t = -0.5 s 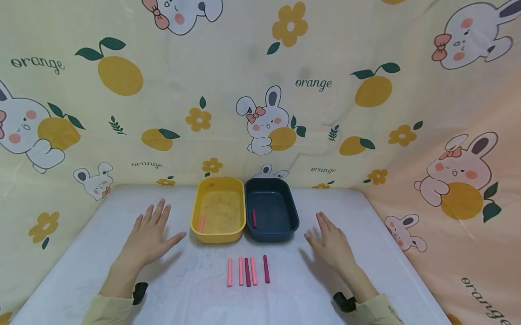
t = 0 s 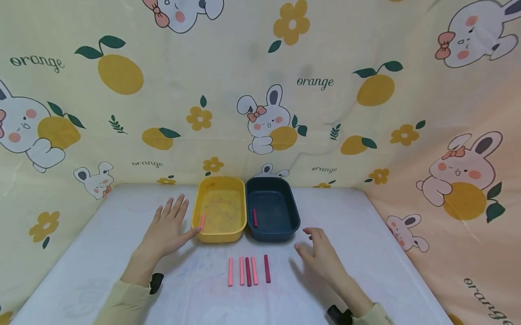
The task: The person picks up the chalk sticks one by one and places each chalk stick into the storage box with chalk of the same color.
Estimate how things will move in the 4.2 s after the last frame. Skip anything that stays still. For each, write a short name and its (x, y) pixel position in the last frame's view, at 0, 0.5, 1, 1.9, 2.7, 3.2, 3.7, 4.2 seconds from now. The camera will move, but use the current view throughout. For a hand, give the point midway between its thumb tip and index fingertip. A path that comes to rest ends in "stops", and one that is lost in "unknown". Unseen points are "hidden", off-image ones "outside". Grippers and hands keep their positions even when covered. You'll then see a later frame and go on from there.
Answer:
dark red chalk stick: (267, 269) (267, 269) (267, 269) (267, 268) (270, 266) (272, 254) (274, 233) (272, 220)
left hand: (198, 214) (208, 215) (210, 217) unknown
right hand: (304, 238) (287, 259) (273, 264) (269, 265) (270, 261) (274, 245) (278, 224) (277, 210)

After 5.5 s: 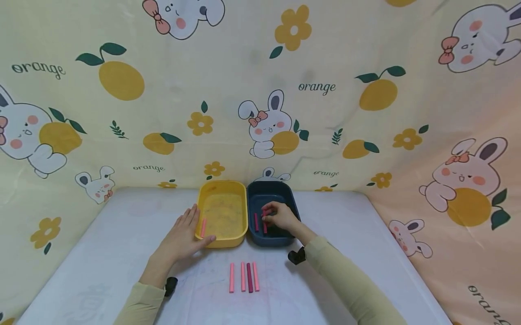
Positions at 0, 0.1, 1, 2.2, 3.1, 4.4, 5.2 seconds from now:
right hand: (267, 214) (267, 215) (264, 216) (264, 210) (265, 229) (258, 274) (258, 274)

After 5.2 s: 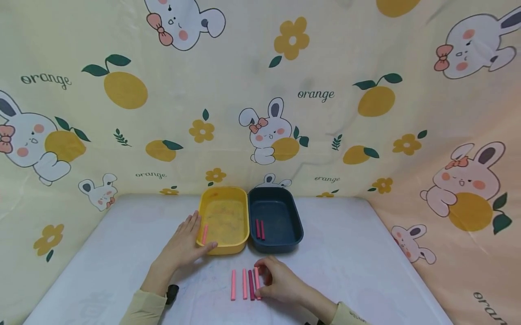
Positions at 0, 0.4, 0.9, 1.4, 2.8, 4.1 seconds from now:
pink chalk stick: (257, 283) (258, 284) (258, 284) (254, 273) (231, 231) (213, 232)
right hand: (259, 280) (262, 275) (261, 272) (259, 259) (238, 220) (217, 221)

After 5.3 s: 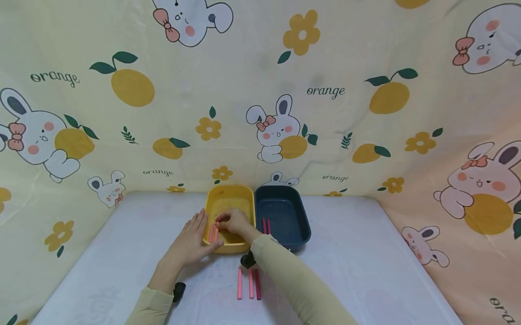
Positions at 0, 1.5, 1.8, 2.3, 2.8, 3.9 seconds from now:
right hand: (222, 223) (223, 217) (225, 213) (237, 213) (248, 227) (258, 278)

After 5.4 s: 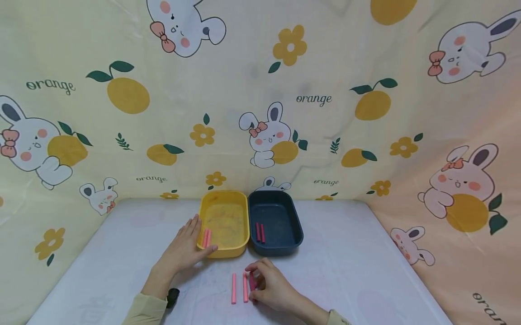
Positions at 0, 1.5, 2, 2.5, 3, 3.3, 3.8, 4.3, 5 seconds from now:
dark red chalk stick: (252, 286) (264, 257) (272, 240) (274, 229) (272, 229) (271, 231) stops
right hand: (252, 284) (268, 246) (278, 229) (280, 219) (277, 220) (274, 222) stops

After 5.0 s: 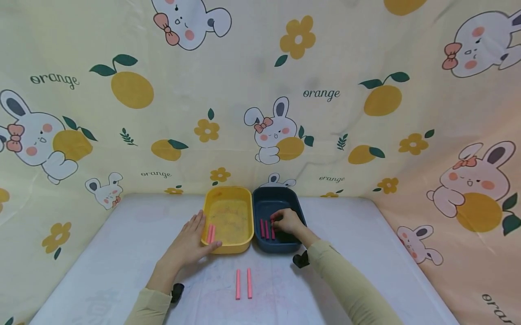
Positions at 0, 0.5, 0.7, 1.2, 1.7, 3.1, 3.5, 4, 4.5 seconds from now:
right hand: (277, 222) (276, 222) (276, 221) (275, 217) (268, 224) (247, 277) stops

